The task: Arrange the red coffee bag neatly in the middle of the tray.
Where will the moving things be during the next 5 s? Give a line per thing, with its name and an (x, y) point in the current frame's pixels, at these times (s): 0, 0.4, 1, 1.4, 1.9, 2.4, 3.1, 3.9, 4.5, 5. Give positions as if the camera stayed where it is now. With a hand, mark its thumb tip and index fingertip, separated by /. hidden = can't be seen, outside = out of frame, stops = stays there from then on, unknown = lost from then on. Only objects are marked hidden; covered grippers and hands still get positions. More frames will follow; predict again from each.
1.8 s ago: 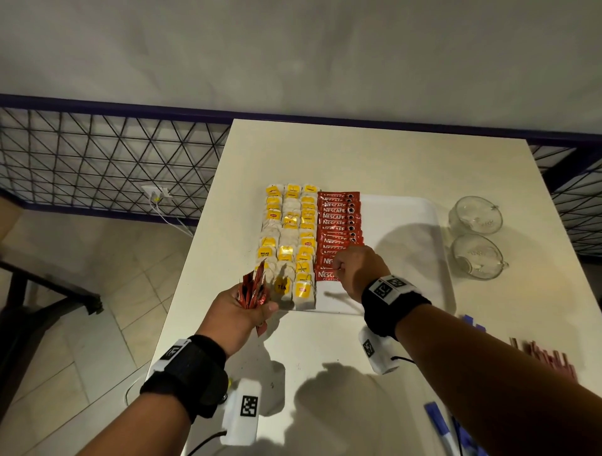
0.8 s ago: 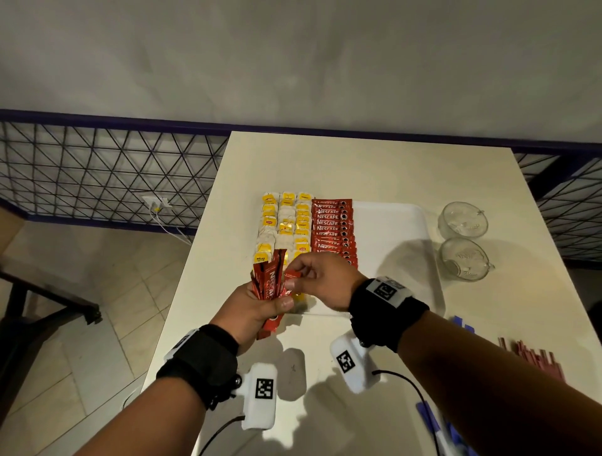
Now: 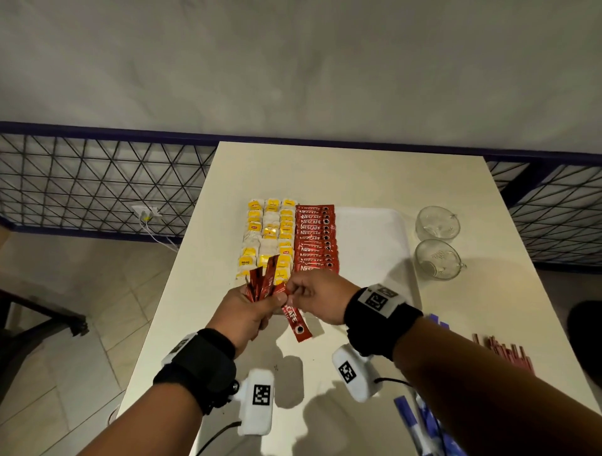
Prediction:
bunch of red coffee sachets: (260, 286) (245, 287) (224, 293) (223, 293) (226, 294) (239, 303) (255, 312) (248, 290) (271, 294) (247, 295)
red Nescafe sachet: (293, 315) (321, 275) (310, 289) stops
red Nescafe sachet: hidden hidden hidden hidden hidden hidden (288, 299) (293, 286) (305, 300) (313, 293)
left hand: (287, 296)/(272, 304) (265, 290)/(265, 297) (243, 296)/(244, 302) (243, 294)/(243, 301) (246, 297)/(246, 305) (261, 299)/(259, 309) (279, 309)/(277, 309) (275, 293)/(272, 293) (291, 303)/(287, 306) (264, 303)/(262, 304)
right hand: (286, 297)/(287, 300) (327, 272)/(322, 273) (315, 287)/(310, 285) (314, 275)/(311, 274) (312, 278)/(311, 273) (291, 268)/(296, 272) (297, 308)/(289, 291) (313, 294)/(320, 297) (312, 301)/(308, 294) (318, 297)/(317, 290)

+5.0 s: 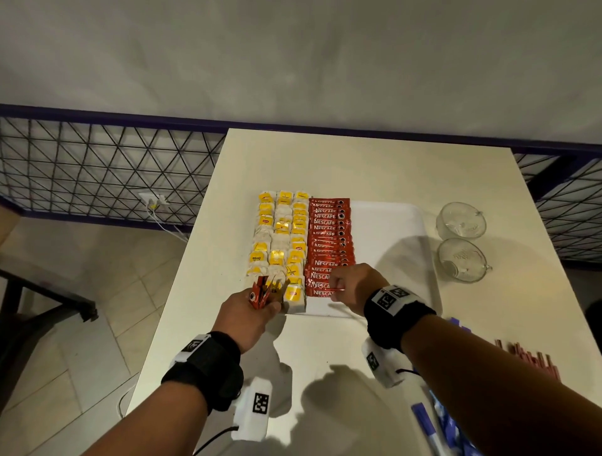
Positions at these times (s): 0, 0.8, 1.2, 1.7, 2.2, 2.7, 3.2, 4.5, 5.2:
bunch of red coffee sachets: (260, 294) (255, 295) (254, 297) (255, 297) (271, 313) (276, 303) (261, 291) (238, 301) (238, 305)
red Nescafe sachet: hidden hidden hidden hidden (283, 288) (298, 281) (311, 292) (323, 289) (322, 290)
left hand: (276, 302)/(275, 304) (273, 302)/(270, 303) (271, 302)/(269, 305) (274, 302)/(272, 304) (296, 298)/(294, 302) (301, 295)/(299, 290) (286, 287)/(285, 279) (259, 295)/(254, 291) (259, 298)/(254, 294)
right hand: (333, 296)/(332, 290) (325, 281)/(326, 272) (322, 283)/(325, 266) (321, 284)/(324, 268) (283, 276)/(280, 265) (296, 273)/(296, 266) (313, 289)/(311, 288) (324, 283)/(324, 279) (321, 283)/(324, 277)

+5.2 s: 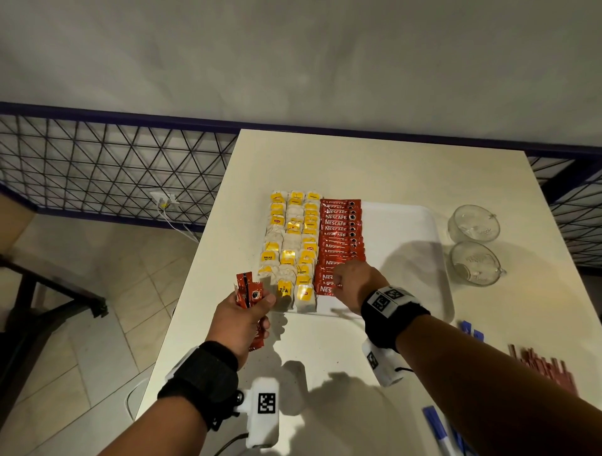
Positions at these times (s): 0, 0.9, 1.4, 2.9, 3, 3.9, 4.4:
bunch of red coffee sachets: (250, 303) (289, 309) (290, 290) (268, 306) (268, 306) (276, 322) (280, 325)
red Nescafe sachet: hidden (312, 280) (328, 308) (334, 290) (334, 292) (336, 295) (337, 296)
left hand: (272, 297)/(267, 292) (308, 295)/(313, 295) (316, 307)/(303, 301) (287, 314)/(280, 318) (287, 315)/(280, 319) (291, 323)/(289, 315) (303, 307)/(303, 301)
right hand: (332, 284)/(335, 277) (309, 267)/(313, 264) (334, 301)/(331, 299) (334, 283)/(334, 279) (332, 285)/(333, 279) (333, 290)/(335, 280) (308, 281)/(311, 283)

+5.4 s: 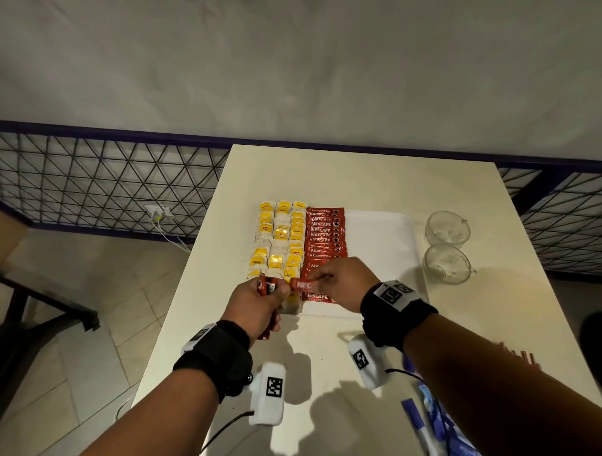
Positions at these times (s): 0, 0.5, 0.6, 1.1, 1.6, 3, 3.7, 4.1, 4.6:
bunch of red coffee sachets: (266, 299) (248, 305) (244, 307) (244, 307) (245, 309) (276, 297) (284, 312) (295, 307) (264, 309)
red Nescafe sachet: (309, 285) (321, 304) (320, 305) (320, 301) (316, 292) hidden hidden hidden hidden
red Nescafe sachet: hidden hidden hidden hidden hidden (286, 308) (319, 316) (323, 316) (321, 304)
left hand: (286, 287)/(284, 289) (266, 298)/(266, 298) (264, 299)/(262, 300) (263, 300)/(263, 301) (265, 300)/(263, 303) (273, 270)/(297, 276) (307, 323)/(304, 326) (307, 310)/(309, 317) (275, 308)/(277, 311)
right hand: (312, 282)/(308, 282) (324, 302)/(322, 299) (320, 303)/(321, 301) (319, 298)/(323, 293) (317, 286)/(319, 283) (283, 305)/(289, 300) (333, 302)/(336, 300) (324, 311)/(319, 311) (326, 300)/(324, 300)

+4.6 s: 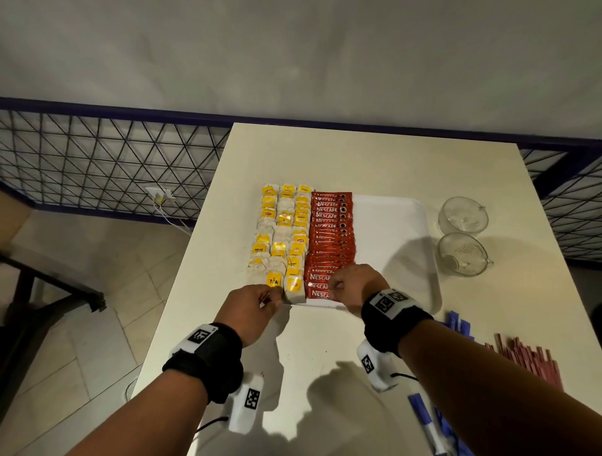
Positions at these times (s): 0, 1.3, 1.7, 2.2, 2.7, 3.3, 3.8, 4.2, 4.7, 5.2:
bunch of red coffee sachets: (266, 300) (302, 289) (314, 295) hidden hidden hidden hidden hidden hidden hidden
red Nescafe sachet: hidden hidden hidden (324, 281) (331, 287) (332, 301) stops
red Nescafe sachet: hidden hidden hidden (300, 300) (328, 294) (332, 292) stops
left hand: (278, 299)/(280, 302) (293, 298)/(297, 291) (287, 299)/(296, 291) (296, 292)/(310, 274) (310, 276)/(319, 277) (311, 283)/(320, 284) (323, 284)/(329, 282) (320, 275)/(328, 262) (322, 265)/(331, 246) (338, 266)/(340, 250)
right hand: (332, 291)/(329, 290) (319, 276)/(323, 283) (324, 285)/(324, 283) (316, 291)/(318, 273) (346, 289)/(347, 286) (348, 301)/(345, 300) (345, 272)/(341, 261) (343, 261)/(340, 241) (338, 256)/(342, 232) (348, 247)/(346, 229)

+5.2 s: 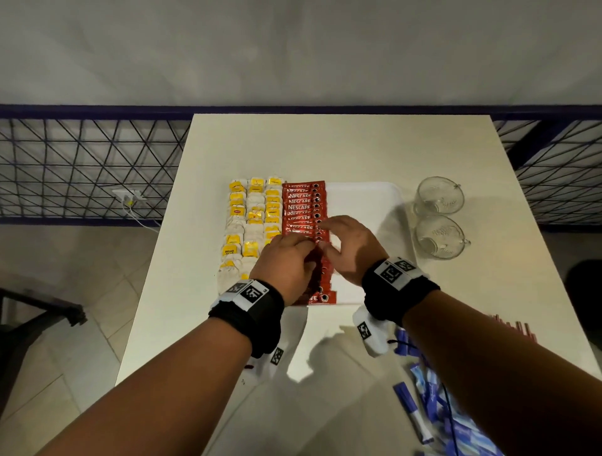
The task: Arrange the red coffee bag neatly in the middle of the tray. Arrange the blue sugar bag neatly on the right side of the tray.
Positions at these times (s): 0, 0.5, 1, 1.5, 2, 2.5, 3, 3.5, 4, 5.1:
bunch of blue sugar sachets: hidden (446, 438) (446, 438) (456, 432) (484, 447) (484, 451) (458, 422) (456, 399) (437, 350) (411, 325)
blue sugar sachet: hidden hidden hidden hidden hidden hidden hidden hidden (450, 373) (449, 310)
left hand: (312, 262)/(315, 245) (394, 395)/(396, 396) (383, 402)/(381, 387) (426, 436)/(423, 409) (460, 454)/(462, 412) outside/(482, 415) (448, 432)/(439, 400) (447, 384)/(436, 381) (442, 341)/(454, 340) (424, 303)/(424, 308)
right hand: (322, 242)/(319, 223) (442, 328)/(442, 332) (478, 436)/(474, 409) outside/(476, 421) (493, 414)/(456, 398) (500, 417)/(471, 404) (506, 413)/(483, 401) (491, 367)/(476, 349) (463, 360)/(456, 341) (471, 314)/(470, 316)

